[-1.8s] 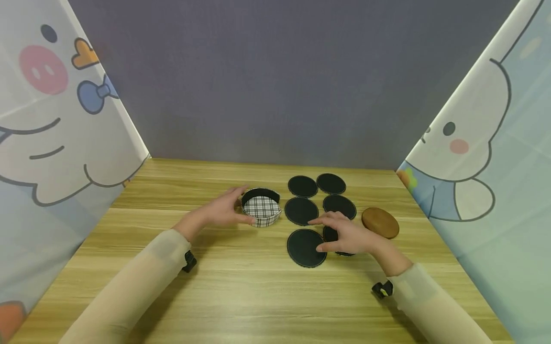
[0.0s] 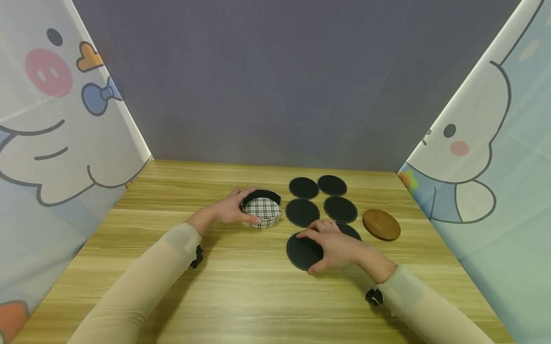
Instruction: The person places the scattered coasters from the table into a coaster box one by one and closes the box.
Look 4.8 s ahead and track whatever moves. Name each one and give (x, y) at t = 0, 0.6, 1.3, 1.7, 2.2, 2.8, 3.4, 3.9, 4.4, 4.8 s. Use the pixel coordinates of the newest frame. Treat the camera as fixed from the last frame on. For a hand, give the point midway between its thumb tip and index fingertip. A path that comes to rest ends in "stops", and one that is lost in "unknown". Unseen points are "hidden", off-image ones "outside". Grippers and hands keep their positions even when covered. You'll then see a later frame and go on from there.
black round coaster: (306, 251) (301, 221) (272, 205) (263, 203) (262, 203) (262, 205) stops
right hand: (303, 260) (297, 228) (267, 209) (259, 207) (256, 208) (258, 210) (271, 209) (291, 214) (323, 229) (343, 241)

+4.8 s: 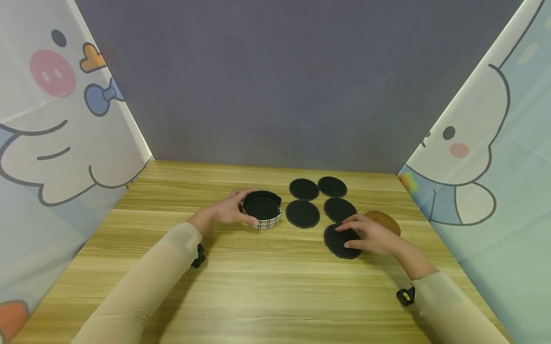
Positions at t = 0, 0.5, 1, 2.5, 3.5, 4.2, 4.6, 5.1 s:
black round coaster: (343, 241) (342, 245) (333, 252) (329, 246) (299, 213) (269, 205) (263, 204) (262, 205)
right hand: (343, 242) (343, 250) (336, 252) (328, 256) (294, 218) (265, 209) (259, 208) (258, 210)

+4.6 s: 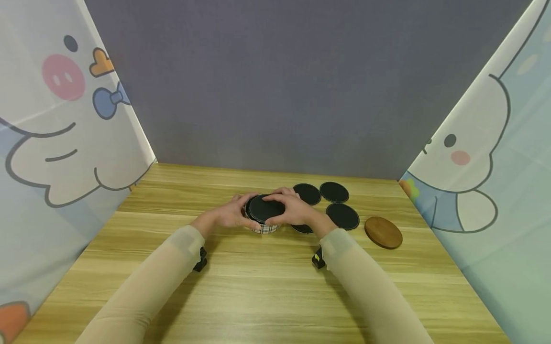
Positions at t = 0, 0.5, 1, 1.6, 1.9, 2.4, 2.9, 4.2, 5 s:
right hand: (262, 212) (260, 214) (263, 214) (299, 214) (307, 220) (308, 227) (310, 239) (300, 242) (304, 237)

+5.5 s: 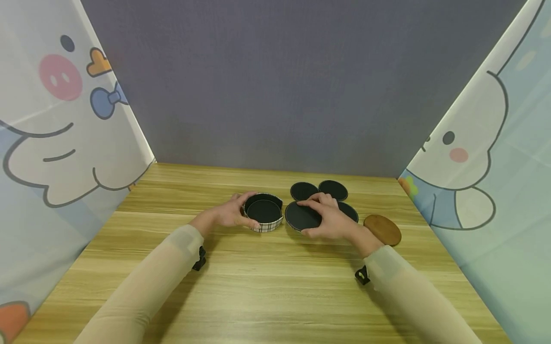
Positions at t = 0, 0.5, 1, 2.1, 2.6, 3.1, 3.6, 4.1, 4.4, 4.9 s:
black round coaster: (304, 217) (285, 209) (269, 207) (263, 208) stops
black round coaster: (345, 213) (345, 213) (345, 213) (345, 213) (345, 213) (345, 213) (342, 214) (341, 216) (339, 220) (335, 227)
right hand: (299, 220) (280, 211) (264, 209) (261, 212) (274, 210) (320, 207) (344, 213) (343, 217) (341, 222) (336, 228)

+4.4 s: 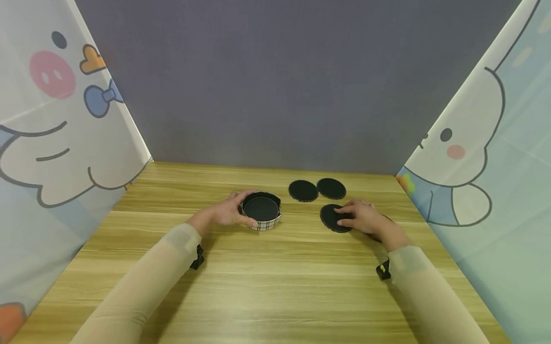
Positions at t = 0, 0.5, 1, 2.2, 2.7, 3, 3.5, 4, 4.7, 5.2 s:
black round coaster: (337, 218) (332, 224) (327, 226) (323, 225) (304, 215) (295, 210) (275, 207) (264, 206) stops
right hand: (338, 219) (333, 225) (331, 229) (319, 231) (299, 219) (289, 215) (270, 212) (259, 211) stops

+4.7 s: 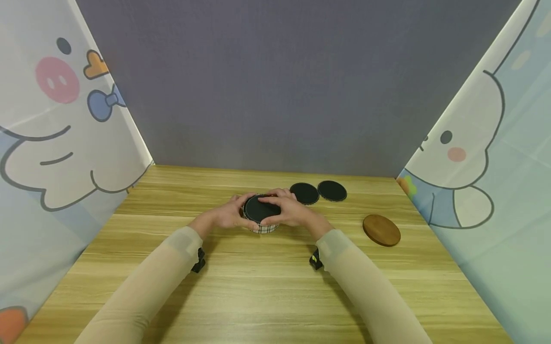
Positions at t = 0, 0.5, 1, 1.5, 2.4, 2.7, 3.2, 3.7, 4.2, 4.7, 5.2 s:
black round coaster: (305, 193) (305, 193) (305, 193) (304, 193) (304, 198) (305, 203) (306, 207) stops
right hand: (258, 213) (258, 213) (272, 203) (301, 197) (303, 208) (305, 213) (306, 220) (307, 222) (307, 218) (306, 218) (302, 217)

